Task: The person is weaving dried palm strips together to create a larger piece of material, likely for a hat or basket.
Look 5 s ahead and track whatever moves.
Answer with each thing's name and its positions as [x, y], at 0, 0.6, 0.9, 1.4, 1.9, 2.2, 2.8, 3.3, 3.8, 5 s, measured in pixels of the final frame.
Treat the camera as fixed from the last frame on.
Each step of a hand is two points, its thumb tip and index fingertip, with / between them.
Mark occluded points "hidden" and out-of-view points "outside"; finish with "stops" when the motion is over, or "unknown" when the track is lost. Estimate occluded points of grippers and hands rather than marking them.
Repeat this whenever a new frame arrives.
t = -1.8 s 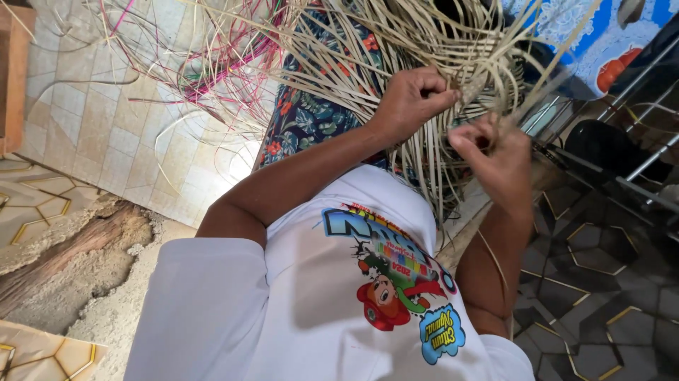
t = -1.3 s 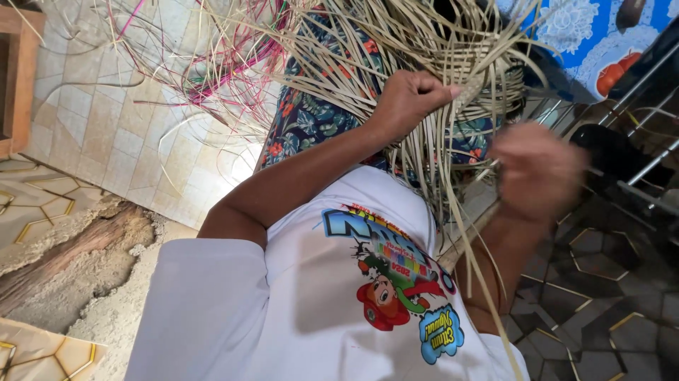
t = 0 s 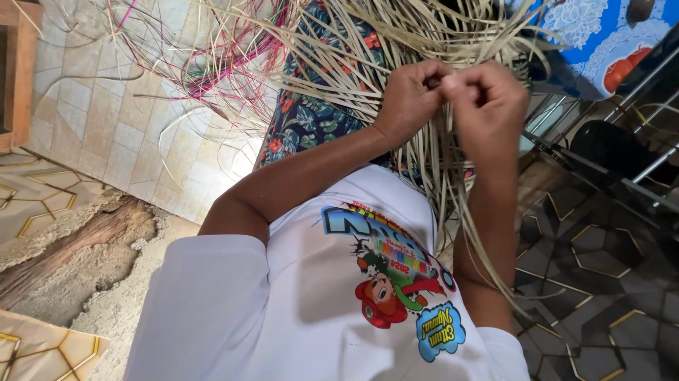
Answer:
partly woven palm strip piece: [446, 76] [446, 79] [444, 79] [440, 81] [435, 81] [429, 79] [422, 77] [428, 80] [429, 80] [428, 70]
left hand: [454, 79]/[456, 89] [462, 93]/[447, 103] [453, 86]/[435, 102] [405, 133]/[390, 156] [444, 85]/[441, 94] [432, 86]/[432, 92] [430, 92]/[432, 95] [434, 90]/[430, 103] [442, 94]/[443, 102] [438, 85]/[433, 98]
right hand: [447, 79]/[447, 94] [305, 149]/[311, 151] [378, 126]/[372, 110] [433, 106]/[455, 135] [432, 111]/[456, 144] [438, 97]/[448, 118] [431, 92]/[436, 99] [461, 108]/[462, 133] [448, 111]/[448, 120] [442, 70]/[447, 75]

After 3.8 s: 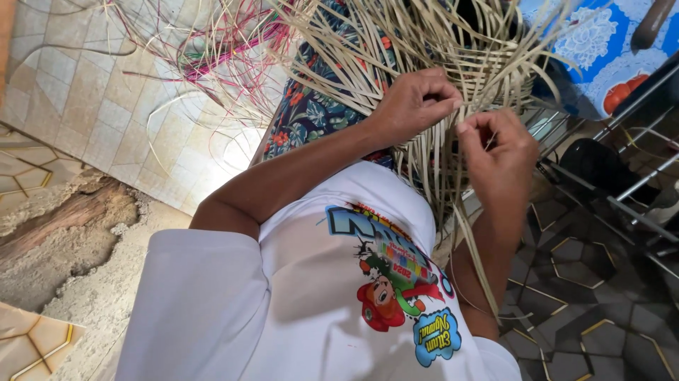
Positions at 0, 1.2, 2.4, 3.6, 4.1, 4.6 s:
left hand: [458, 103]/[458, 110] [455, 93]/[449, 105] [461, 93]/[441, 106] [462, 94]/[457, 103] [470, 90]/[453, 104] [468, 88]/[448, 104]
right hand: [465, 120]/[464, 129] [462, 78]/[468, 84] [464, 137]/[464, 151] [477, 72]/[481, 75] [465, 118]/[467, 122] [627, 205]/[619, 207]

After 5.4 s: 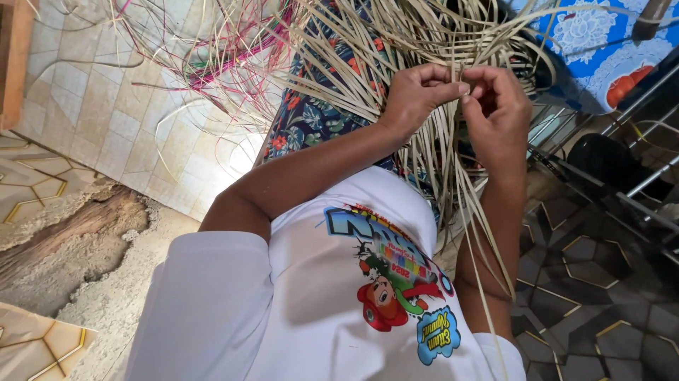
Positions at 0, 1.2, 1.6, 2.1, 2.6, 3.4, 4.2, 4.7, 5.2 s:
left hand: [467, 87]/[462, 85] [464, 95]/[452, 72] [465, 74]/[449, 96] [434, 99]/[427, 104] [452, 72]/[446, 81] [443, 71]/[441, 83] [450, 89]/[454, 93] [449, 81]/[444, 94] [454, 83]/[453, 91]
right hand: [468, 93]/[466, 75] [332, 125]/[342, 130] [351, 216]/[337, 207] [475, 93]/[467, 127] [455, 85]/[456, 113] [455, 65]/[455, 48] [448, 98]/[453, 110] [503, 123]/[495, 141] [455, 109]/[456, 119]

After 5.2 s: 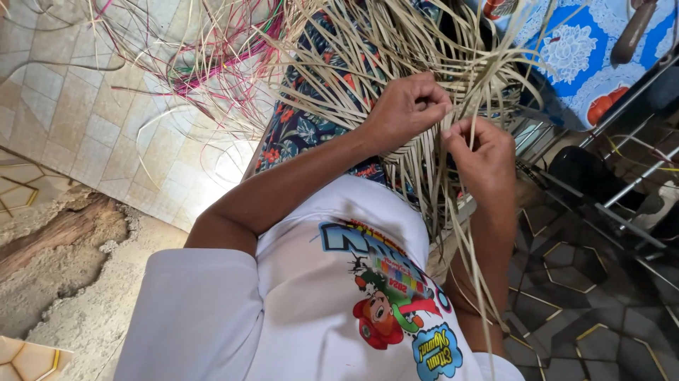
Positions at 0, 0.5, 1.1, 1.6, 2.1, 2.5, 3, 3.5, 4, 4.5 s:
left hand: [447, 105]/[446, 113] [448, 107]/[453, 109] [447, 96]/[448, 102] [440, 98]/[440, 106] [450, 90]/[449, 101] [454, 93]/[441, 106] [457, 105]/[448, 113] [456, 98]/[448, 111] [453, 99]/[447, 107] [461, 97]/[441, 112]
right hand: [448, 129]/[449, 139] [459, 125]/[457, 131] [467, 85]/[470, 73] [459, 75]/[463, 74] [520, 117]/[513, 138] [454, 132]/[452, 148] [479, 68]/[470, 76] [479, 94]/[481, 93] [468, 75]/[480, 77] outside/[659, 231]

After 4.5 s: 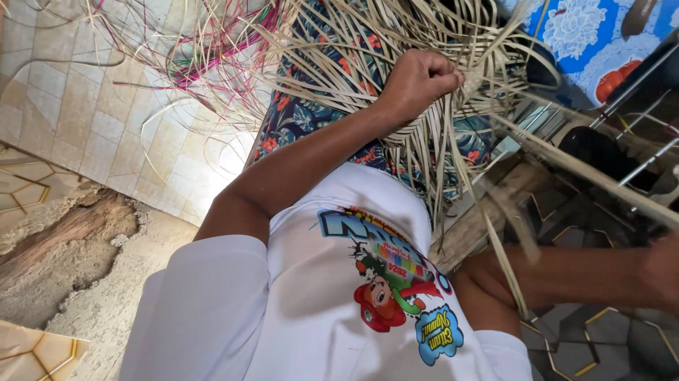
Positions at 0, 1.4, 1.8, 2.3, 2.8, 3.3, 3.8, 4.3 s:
partly woven palm strip piece: [446, 72] [452, 71] [466, 68] [471, 71] [461, 67] [451, 73] [446, 72] [439, 70]
left hand: [463, 78]/[442, 95] [471, 75]/[473, 85] [440, 88]/[456, 77] [487, 78]/[467, 101] [465, 74]/[462, 75] [448, 86]/[445, 85] [457, 75]/[447, 89] [437, 63]/[439, 75]
right hand: outside/[671, 213] [472, 72]/[476, 88] [354, 125]/[353, 129] [284, 162]/[290, 157] [353, 234]/[341, 222] [479, 89]/[464, 116] [462, 89]/[463, 123] [470, 73]/[468, 77]

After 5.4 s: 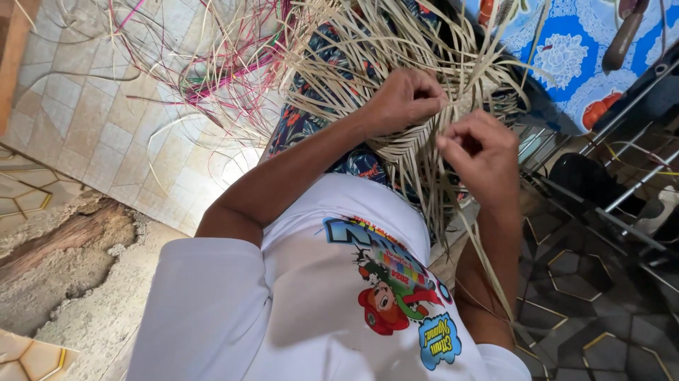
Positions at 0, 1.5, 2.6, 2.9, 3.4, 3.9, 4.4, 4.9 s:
partly woven palm strip piece: [433, 99] [430, 89] [431, 89] [428, 88] [433, 90] [432, 91] [434, 99] [448, 91]
left hand: [446, 104]/[442, 111] [453, 98]/[452, 99] [455, 100]/[451, 106] [451, 94]/[441, 110] [460, 93]/[458, 98] [457, 94]/[456, 101] [454, 105]/[451, 112] [462, 98]/[465, 106]
right hand: [445, 137]/[445, 142] [471, 93]/[458, 103] [465, 85]/[471, 89] [466, 111]/[466, 129] [470, 124]/[470, 141] [466, 124]/[461, 134] [476, 97]/[476, 97] [486, 96]/[487, 93]

